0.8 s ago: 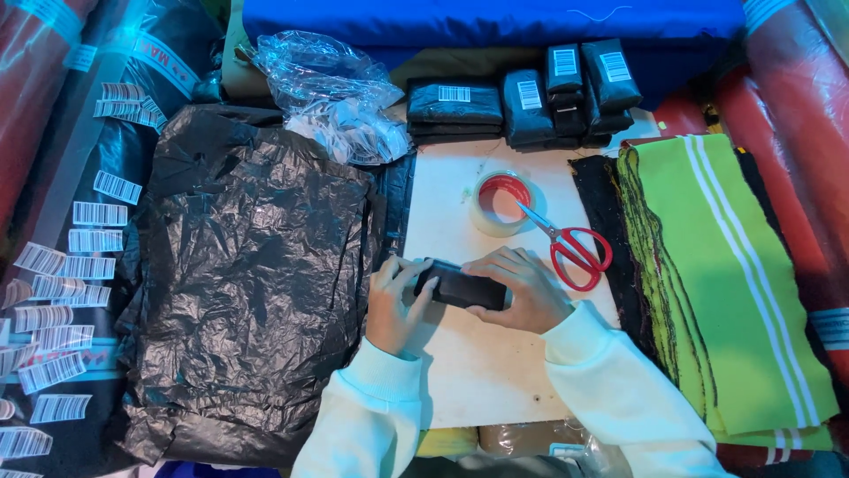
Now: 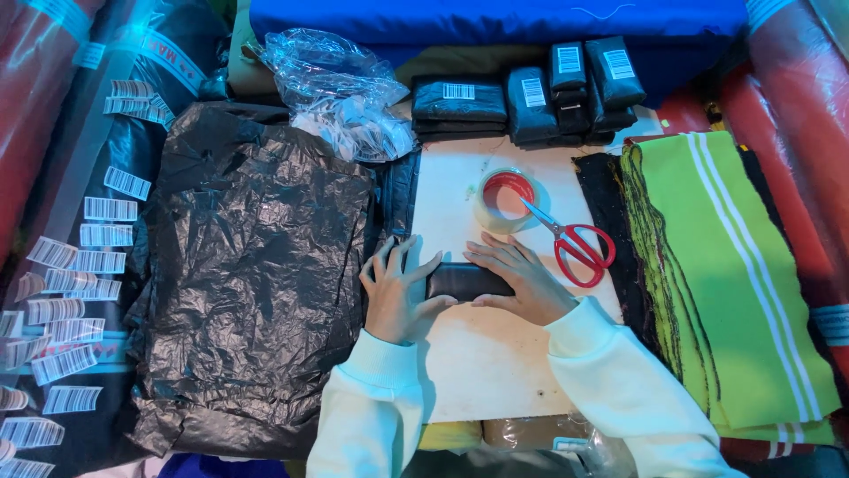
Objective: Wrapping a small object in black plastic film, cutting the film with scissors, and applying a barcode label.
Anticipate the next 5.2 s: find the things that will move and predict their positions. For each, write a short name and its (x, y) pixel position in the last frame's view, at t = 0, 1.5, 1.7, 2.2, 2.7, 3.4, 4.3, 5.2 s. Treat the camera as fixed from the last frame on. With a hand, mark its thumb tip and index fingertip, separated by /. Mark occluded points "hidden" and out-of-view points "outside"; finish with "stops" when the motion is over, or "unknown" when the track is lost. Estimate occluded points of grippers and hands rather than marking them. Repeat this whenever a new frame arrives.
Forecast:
white barcode label: (127, 183) (127, 183) (127, 183) (129, 183) (468, 274) (479, 269) (478, 279) (477, 280)
left hand: (451, 297)/(442, 255) (112, 185)/(103, 182) (114, 183)/(76, 171) (116, 179)/(108, 178) (455, 256)/(462, 251) (463, 262)/(469, 256) (471, 307)/(462, 264) (451, 261)/(457, 241)
right hand: (471, 303)/(463, 259) (470, 300)/(465, 257) (471, 301)/(466, 257) (471, 301)/(467, 257) (490, 280)/(493, 250) (488, 272)/(492, 270) (490, 272)/(492, 281) (486, 273)/(490, 283)

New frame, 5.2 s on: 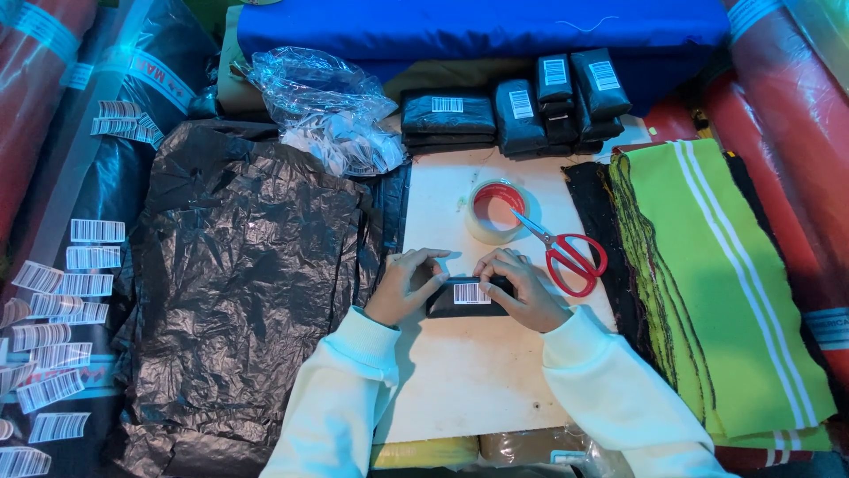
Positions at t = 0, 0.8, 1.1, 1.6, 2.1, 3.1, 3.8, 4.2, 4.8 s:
left hand: (444, 274)/(451, 254) (450, 278)/(453, 255) (459, 298)/(453, 258) (461, 299)/(454, 256) (455, 283)/(451, 257) (463, 308)/(456, 263) (460, 309)/(455, 270) (460, 281)/(460, 270) (456, 281)/(462, 267)
right hand: (481, 286)/(484, 295) (481, 285)/(484, 295) (481, 285)/(484, 294) (482, 281)/(489, 284) (473, 296)/(473, 261) (473, 293)/(458, 267) (477, 290)/(463, 263) (477, 286)/(469, 265) (486, 285)/(481, 269)

